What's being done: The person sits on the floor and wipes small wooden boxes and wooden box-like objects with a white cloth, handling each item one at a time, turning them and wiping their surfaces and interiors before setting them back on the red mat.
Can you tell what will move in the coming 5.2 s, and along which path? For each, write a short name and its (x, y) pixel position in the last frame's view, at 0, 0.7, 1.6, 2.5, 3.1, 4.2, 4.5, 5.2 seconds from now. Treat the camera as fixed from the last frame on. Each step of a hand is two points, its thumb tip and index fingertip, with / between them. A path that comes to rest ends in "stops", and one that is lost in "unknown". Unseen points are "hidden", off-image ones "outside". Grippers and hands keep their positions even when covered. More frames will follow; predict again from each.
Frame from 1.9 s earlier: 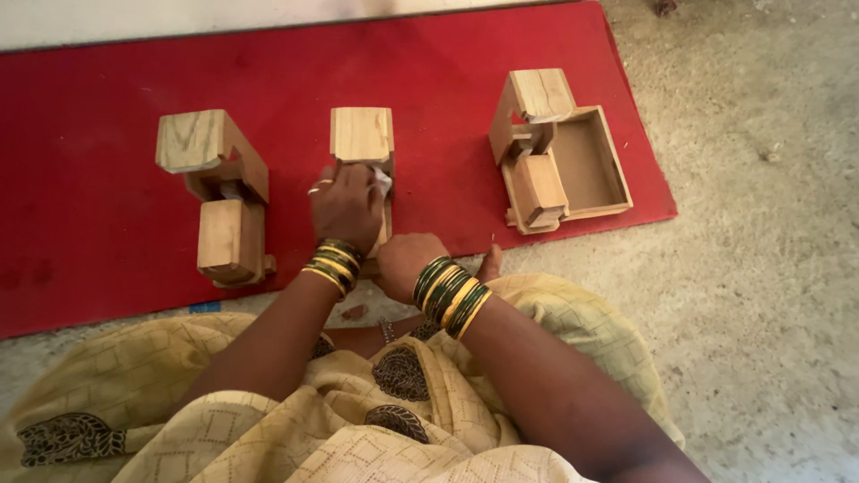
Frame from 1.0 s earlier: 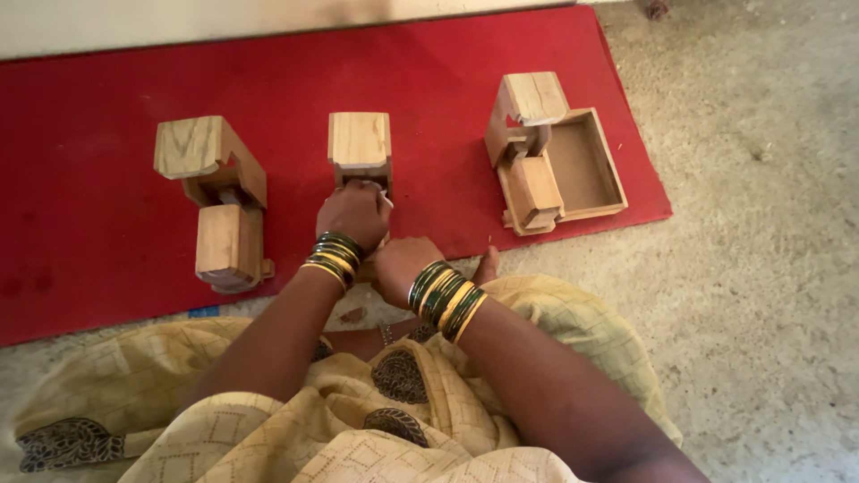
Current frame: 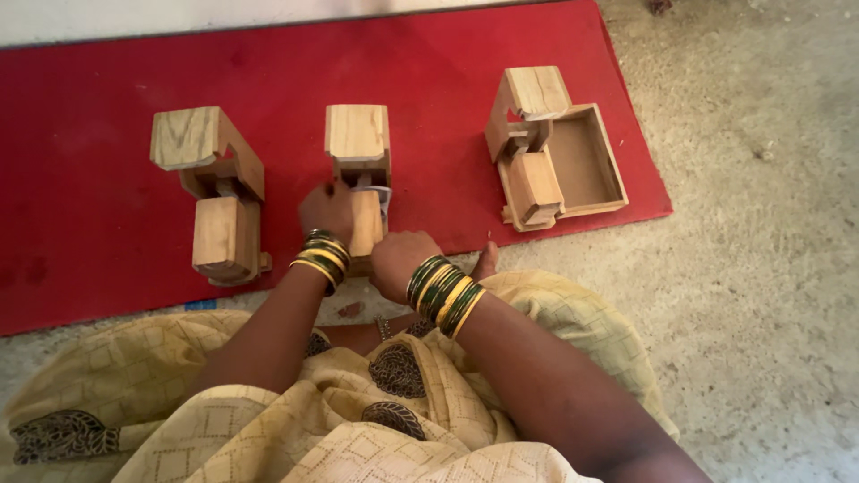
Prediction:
wooden toy tractor with pale roof: (358, 178) (359, 180) (358, 169) (345, 183) (370, 182) (376, 180) (374, 176) (377, 199)
white cloth: (378, 196) (323, 178) (373, 165) (307, 97) (340, 213) (414, 158) (402, 197) (470, 166)
left hand: (346, 171)/(344, 188) (317, 178)/(312, 171) (382, 193)/(380, 174) (304, 86)/(309, 102) (346, 224)/(340, 227) (397, 230)/(349, 186) (398, 219)/(349, 179) (386, 247)/(355, 216)
right hand: (374, 280)/(394, 270) (374, 283)/(392, 273) (377, 285)/(389, 272) (348, 316)/(356, 294) (360, 298)/(370, 287) (411, 176)/(407, 162) (397, 204)/(394, 202) (479, 166)/(475, 151)

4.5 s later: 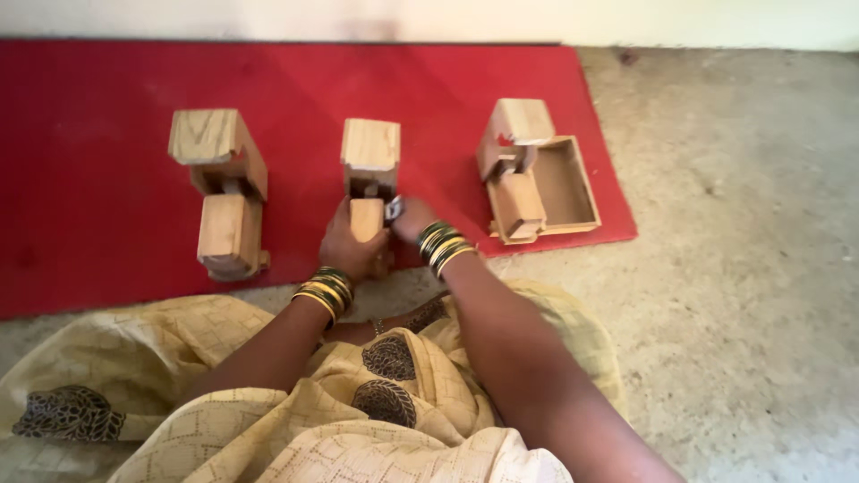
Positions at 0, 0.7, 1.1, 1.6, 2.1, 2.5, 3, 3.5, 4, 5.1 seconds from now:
wooden toy tractor with pale roof: (369, 188) (370, 211) (393, 260) (379, 232) (324, 196) (385, 163) (610, 124) (573, 149) (571, 159) (571, 159)
wooden toy tractor with dark-grained roof: (223, 192) (223, 192) (223, 192) (223, 192) (223, 192) (223, 192) (223, 192) (223, 192) (223, 192) (362, 186)
white cloth: (393, 209) (461, 183) (415, 190) (451, 192) (354, 238) (419, 193) (621, 160) (574, 172) (578, 149) (469, 216)
left hand: (390, 229)/(345, 189) (378, 255)/(348, 225) (359, 285)/(339, 230) (362, 277)/(325, 227) (340, 247)/(317, 233) (302, 225)/(338, 219) (306, 226)/(342, 228) (318, 227)/(348, 229) (327, 234)/(290, 190) (379, 245)/(333, 202)
right hand: (388, 216)/(384, 214) (470, 184)/(466, 170) (421, 210)/(421, 193) (449, 196)/(455, 195) (348, 268)/(355, 199) (386, 218)/(413, 165) (585, 176)/(627, 134) (558, 188)/(582, 152) (593, 144)/(586, 123) (475, 193)/(468, 204)

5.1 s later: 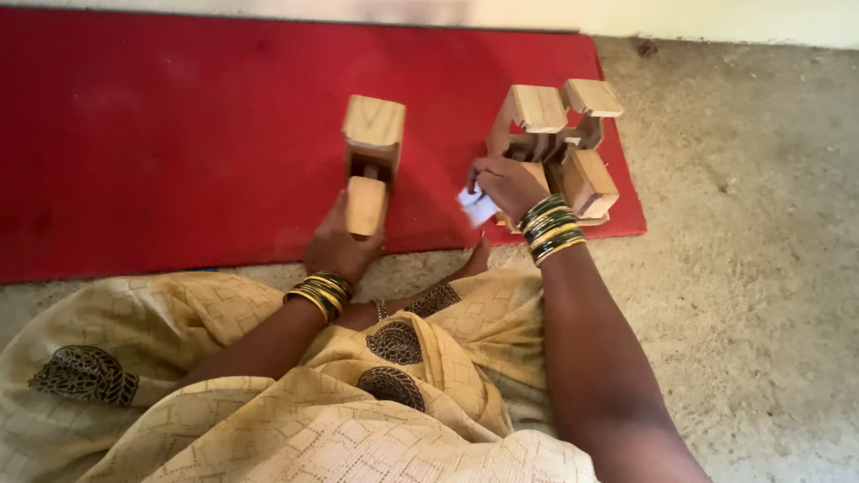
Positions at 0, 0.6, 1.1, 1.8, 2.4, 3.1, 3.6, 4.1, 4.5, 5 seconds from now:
wooden toy tractor with dark-grained roof: (370, 168) (379, 169) (376, 159) (379, 160) (374, 161) (376, 161) (377, 161) (375, 162) (376, 161) (373, 192)
white cloth: (476, 204) (382, 182) (398, 172) (407, 199) (396, 239) (348, 216) (350, 223) (346, 235) (349, 194) (355, 215)
left hand: (385, 228)/(341, 184) (404, 246)/(357, 182) (393, 232)/(353, 180) (373, 241)/(356, 182) (378, 224)/(354, 188) (341, 211)/(331, 184) (350, 218)/(347, 210) (334, 220)/(321, 215) (360, 212)/(355, 193) (357, 218)/(352, 210)
right hand: (484, 181)/(476, 192) (383, 187)/(376, 177) (404, 181)/(398, 165) (406, 211)/(408, 205) (400, 253)/(395, 243) (393, 233)/(394, 192) (393, 242)/(383, 194) (395, 242)/(380, 192) (387, 234)/(380, 182) (383, 245)/(385, 206)

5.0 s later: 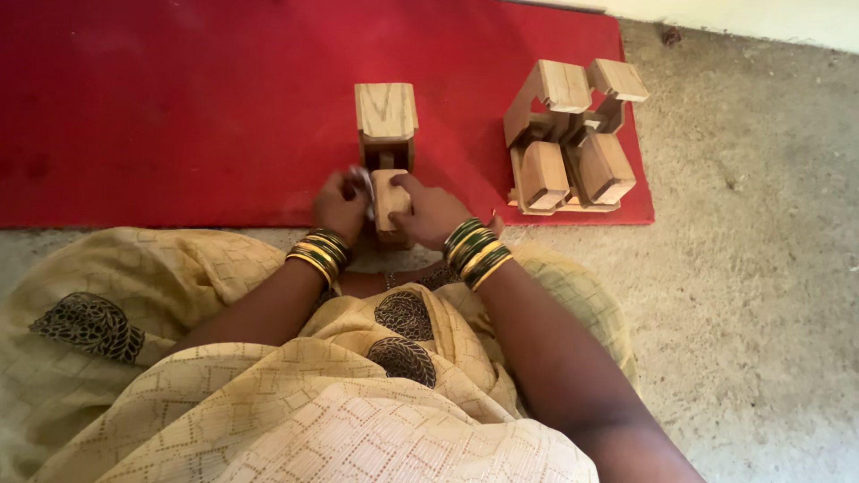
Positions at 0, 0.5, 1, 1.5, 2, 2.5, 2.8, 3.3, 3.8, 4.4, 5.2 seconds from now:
white cloth: (362, 185) (342, 183) (329, 185) (336, 178) (334, 176) (333, 184) (338, 178) (330, 173) (332, 176) (342, 167) (344, 166)
left hand: (365, 189)/(360, 180) (388, 172)/(388, 152) (389, 175)/(389, 164) (417, 186)/(409, 154) (413, 188)/(397, 155) (404, 192)/(385, 155) (408, 192)/(392, 142) (404, 194)/(386, 148) (404, 195)/(385, 148) (403, 181)/(387, 166) (391, 185)/(387, 160)
right hand: (392, 217)/(396, 177) (389, 221)/(386, 174) (392, 218)/(401, 163) (420, 210)/(415, 169) (419, 207)/(414, 166) (409, 200)/(401, 153) (409, 205)/(400, 149) (411, 197)/(399, 149) (407, 206)/(402, 150) (407, 183)/(398, 160) (406, 199)/(398, 165)

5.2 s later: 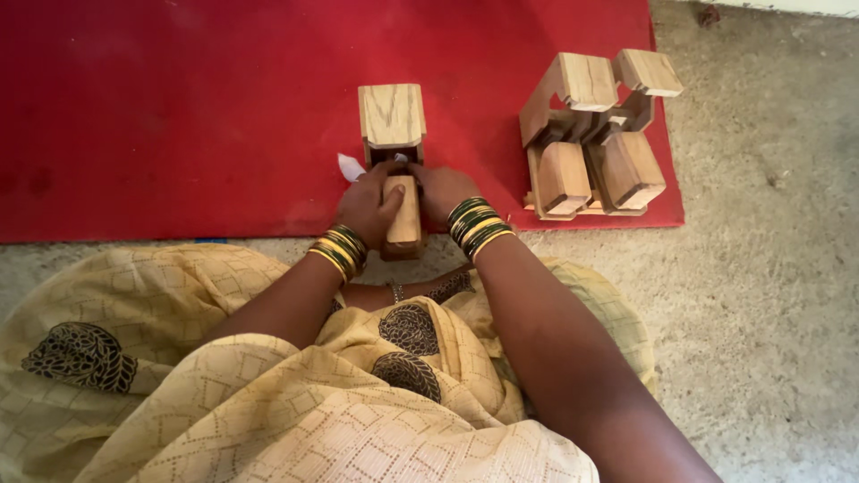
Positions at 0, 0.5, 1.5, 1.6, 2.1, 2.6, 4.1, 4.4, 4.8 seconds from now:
white cloth: (352, 168) (347, 178) (373, 167) (366, 200) (341, 118) (376, 169) (389, 151) (376, 153) (393, 160)
left hand: (401, 188)/(397, 161) (395, 169)/(388, 183) (368, 186)/(359, 176) (373, 203)/(365, 198) (350, 139)/(354, 138) (384, 186)/(387, 169) (406, 229)/(360, 167) (406, 227)/(360, 164) (399, 230)/(359, 164)
right hand: (417, 201)/(409, 165) (406, 188)/(398, 161) (387, 220)/(392, 165) (388, 221)/(393, 164) (380, 225)/(383, 163) (388, 192)/(391, 170) (379, 176)/(381, 158) (378, 190)/(375, 166) (396, 159)/(401, 158)

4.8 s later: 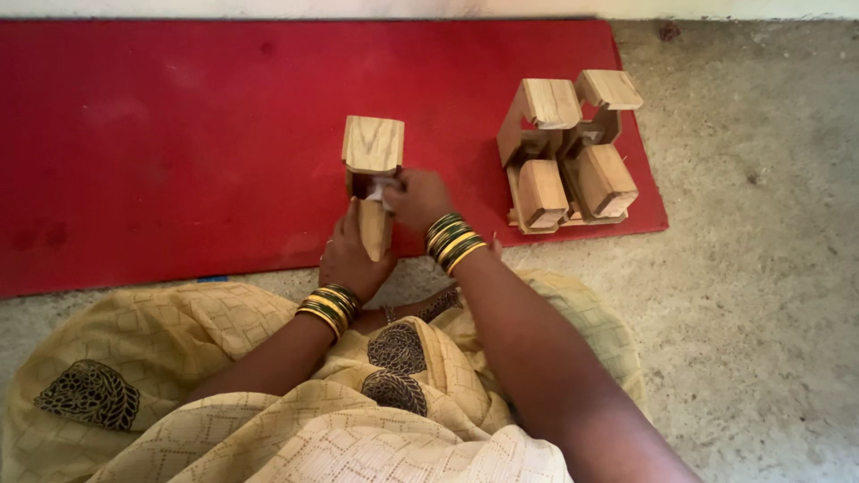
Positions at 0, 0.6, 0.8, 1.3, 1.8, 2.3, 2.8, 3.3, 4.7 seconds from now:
wooden toy tractor with dark-grained roof: (373, 188) (373, 188) (372, 188) (382, 187) (387, 177) (385, 190) (400, 202) (389, 204) (395, 194)
white cloth: (383, 189) (409, 174) (397, 205) (425, 193) (468, 168) (452, 150) (391, 146) (437, 165) (412, 206)
left hand: (392, 255)/(350, 195) (390, 252)/(350, 193) (388, 242)/(349, 191) (390, 242)/(358, 195) (385, 242)/(331, 173) (385, 240)/(359, 194) (384, 229)/(352, 192) (345, 202)/(347, 204) (365, 207)/(353, 183)
right hand: (384, 189)/(390, 187) (399, 194)/(395, 190) (389, 211)/(395, 206) (437, 195)/(436, 186) (477, 161)/(472, 154) (461, 152)/(463, 142) (387, 212)/(371, 171) (458, 161)/(455, 153) (431, 229)/(426, 196)

